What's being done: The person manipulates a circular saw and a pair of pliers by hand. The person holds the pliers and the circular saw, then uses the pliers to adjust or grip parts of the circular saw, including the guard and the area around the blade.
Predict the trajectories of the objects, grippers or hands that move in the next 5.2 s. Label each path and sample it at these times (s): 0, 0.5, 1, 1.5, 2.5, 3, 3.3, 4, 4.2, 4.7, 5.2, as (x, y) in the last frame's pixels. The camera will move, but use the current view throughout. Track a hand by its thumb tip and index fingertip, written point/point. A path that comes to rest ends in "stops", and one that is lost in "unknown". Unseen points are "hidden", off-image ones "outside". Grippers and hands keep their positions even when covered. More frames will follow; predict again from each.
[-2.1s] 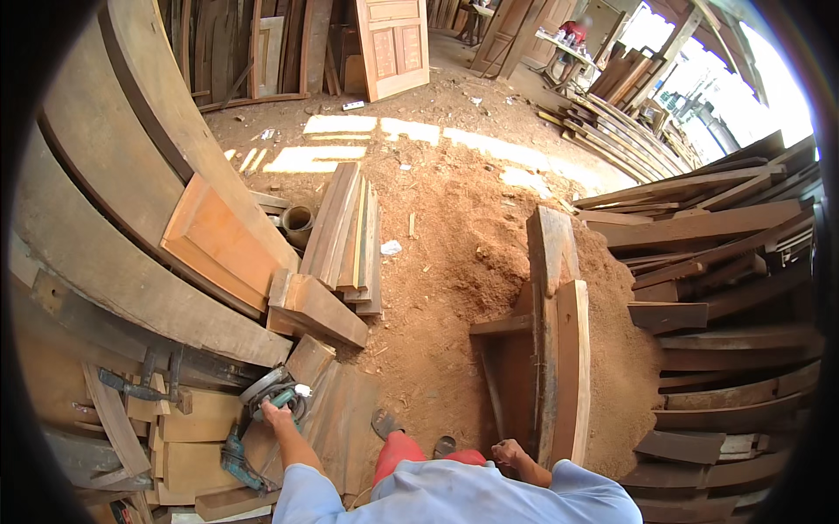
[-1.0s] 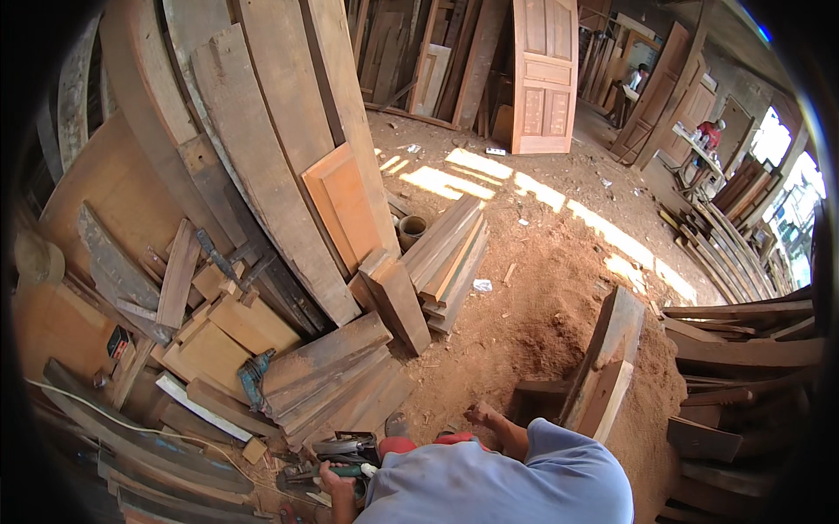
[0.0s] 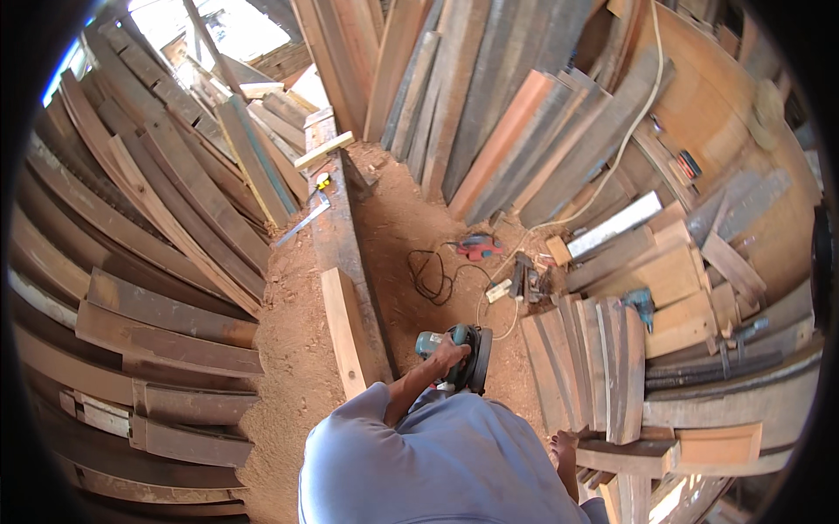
teal and silver circular saw: (458, 356) (422, 312) (416, 265) (433, 221) (400, 188) (381, 173) (372, 167) (378, 156) (391, 157) (398, 179) (398, 179)
left hand: (470, 348)/(460, 338) (429, 310)/(422, 298) (425, 265)/(417, 254) (440, 222)/(433, 214) (403, 185)/(406, 185) (383, 169)/(386, 166) (374, 163)/(376, 161) (360, 149)/(361, 151) (371, 152)/(370, 155) (390, 169)/(387, 171) (390, 167)/(388, 170)
right hand: (554, 432)/(556, 435) (515, 353)/(512, 354) (522, 327)/(523, 328) (510, 261)/(510, 260) (405, 306)/(410, 306) (441, 285)/(441, 290) (432, 281)/(432, 285) (420, 290)/(420, 295) (432, 313)/(430, 317) (429, 320)/(437, 319) (481, 296)/(482, 297)

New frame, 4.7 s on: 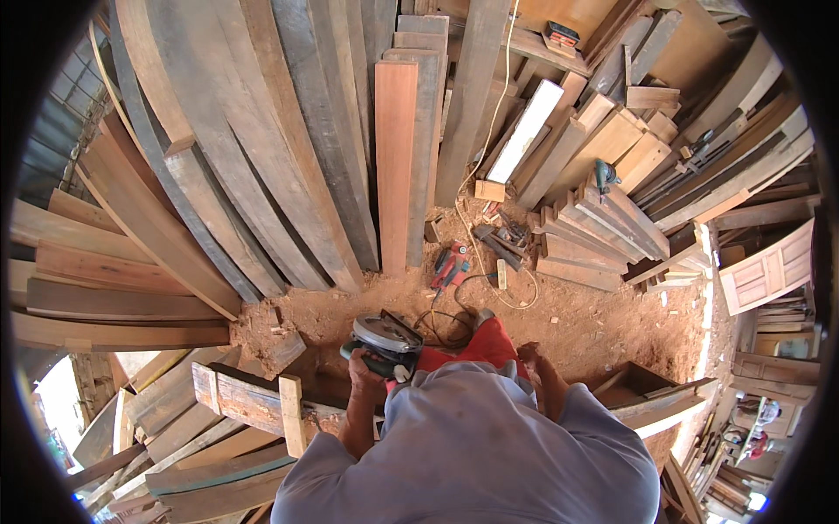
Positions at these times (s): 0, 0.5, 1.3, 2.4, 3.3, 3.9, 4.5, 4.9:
teal and silver circular saw: (385, 345) (385, 345) (393, 347) (362, 335) (374, 317) (381, 348) (401, 374) (381, 402)
red-handled pliers: hidden hidden hidden (480, 237) (483, 316) (468, 337) (482, 329) (443, 336)
left hand: (363, 348)/(363, 353) (363, 348)/(366, 352) (374, 361)/(377, 360) (344, 342)/(349, 340) (357, 322)/(356, 325) (368, 351)/(366, 352) (404, 371)/(384, 358) (391, 403)/(360, 382)
right hand: (514, 362)/(517, 356) (514, 307)/(516, 307) (490, 243)/(495, 237) (477, 236)/(476, 242) (480, 307)/(479, 314) (480, 354)/(484, 354) (493, 331)/(496, 336) (451, 332)/(454, 339)

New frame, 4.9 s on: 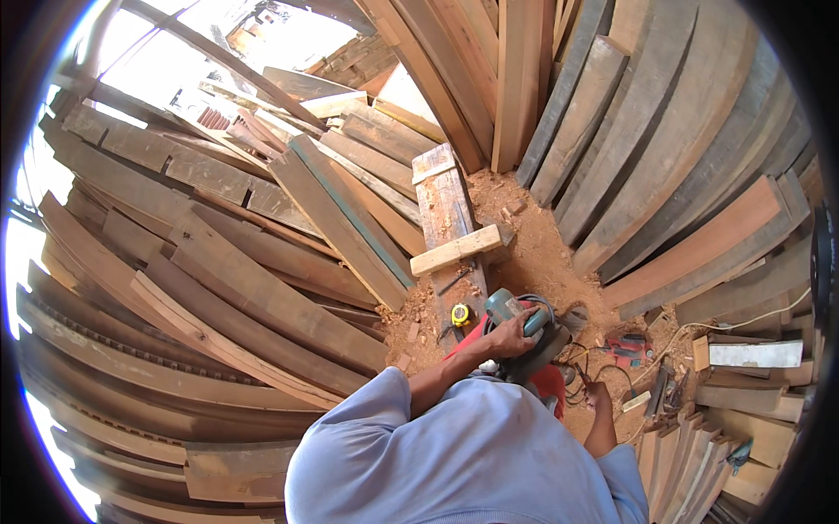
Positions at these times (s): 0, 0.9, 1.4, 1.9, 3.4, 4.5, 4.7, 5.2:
teal and silver circular saw: (527, 333) (508, 322) (501, 324) (511, 326) (534, 291) (520, 275) stops
red-handled pliers: (583, 377) (609, 337) (633, 291) (611, 297) (574, 354) (551, 335) (556, 339) (537, 360)
left hand: (531, 342)/(537, 307) (511, 328)/(522, 294) (501, 328)/(515, 296) (507, 326)/(520, 294) (500, 294)/(502, 298) (493, 283)/(489, 288) stops
right hand: (589, 384)/(584, 389) (598, 374)/(599, 360) (616, 335)/(613, 327) (606, 335)/(607, 316) (547, 397)/(552, 385) (540, 374)/(542, 362) (543, 372)/(547, 364) (518, 403)/(521, 402)

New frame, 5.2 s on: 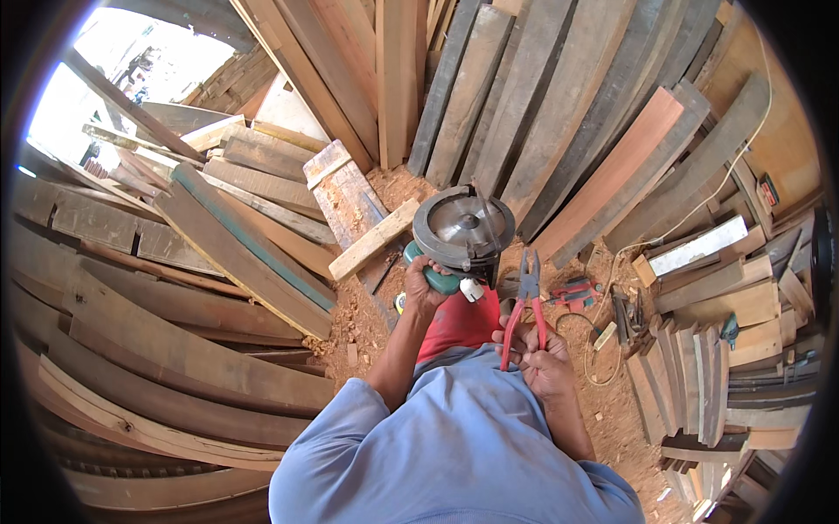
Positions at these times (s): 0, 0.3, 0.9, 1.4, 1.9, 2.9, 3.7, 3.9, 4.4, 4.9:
teal and silver circular saw: (460, 233) (461, 233) (487, 242) (499, 261) (486, 259) (446, 240) (448, 248) (449, 255) (458, 278) (463, 292)
red-handled pliers: (527, 299) (524, 295) (501, 282) (473, 243) (495, 174) (555, 300) (507, 310) (524, 310) (549, 298) (545, 269)
left hand: (430, 257)/(428, 259) (431, 258)/(429, 260) (457, 260)/(460, 265) (479, 268)/(480, 271) (458, 271)/(461, 275) (419, 268)/(420, 259) (418, 272)/(427, 262) (414, 274)/(429, 258) (415, 289)/(431, 276) (414, 298)/(432, 286)
right hand: (528, 355)/(532, 351) (525, 350)/(524, 343) (494, 291)/(504, 267) (484, 261)/(489, 243) (501, 196)/(508, 182) (551, 314)/(547, 314) (508, 363)/(498, 326) (524, 354)/(517, 323) (538, 326)/(538, 318) (537, 287)/(532, 288)

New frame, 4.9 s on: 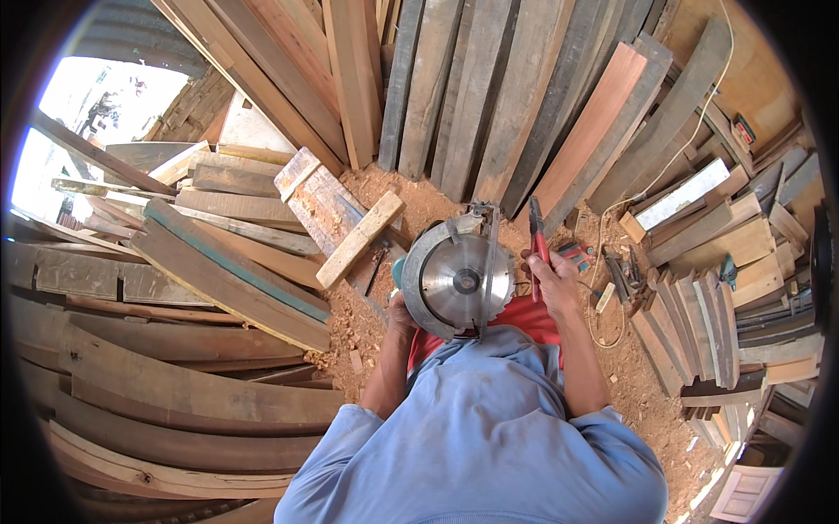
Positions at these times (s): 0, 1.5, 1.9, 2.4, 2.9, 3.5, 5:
teal and silver circular saw: (458, 278) (458, 279) (463, 279) (445, 280) (439, 281) stops
red-handled pliers: (537, 240) (509, 228) (525, 229) (566, 250) (509, 246) (509, 272) (533, 247)
left hand: (408, 293)/(424, 276) (453, 247)/(429, 215) (459, 252)/(435, 223) (440, 256)/(414, 231) (437, 256)/(410, 233) (432, 260)/(406, 231) (439, 258)/(405, 226)
right hand: (533, 259)/(527, 261) (511, 253)/(507, 255) (525, 244)/(518, 247) (539, 248)/(537, 247) (486, 254)/(486, 256) (491, 287)/(493, 291) (513, 255)/(518, 266)

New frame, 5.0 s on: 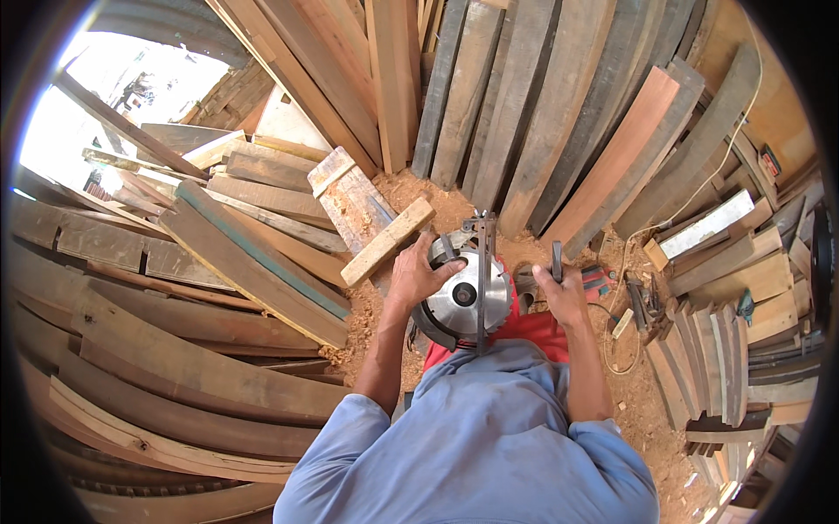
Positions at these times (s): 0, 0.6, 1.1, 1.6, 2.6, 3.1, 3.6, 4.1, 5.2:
teal and silver circular saw: (461, 290) (460, 291) (461, 289) (466, 291) (471, 289) (474, 278) (478, 268) (488, 266) (474, 263)
red-handled pliers: (557, 265) (527, 281) (523, 271) (540, 262) (570, 248) (570, 280) (581, 314) (534, 252) (509, 237)
left hand: (465, 266)/(434, 231) (459, 269)/(435, 243) (460, 267)/(436, 242) (470, 269)/(444, 241) (477, 264)/(451, 239) (474, 249)/(443, 231) (474, 237)/(444, 221) (488, 236)/(456, 217) (430, 242)/(410, 231)
right hand: (537, 270)/(540, 282) (510, 295)/(513, 299) (505, 285)/(511, 285) (521, 266)/(527, 269) (553, 245)/(555, 255) (556, 282)/(562, 282) (567, 323)/(569, 319) (524, 273)/(533, 264) (511, 254)/(519, 237)

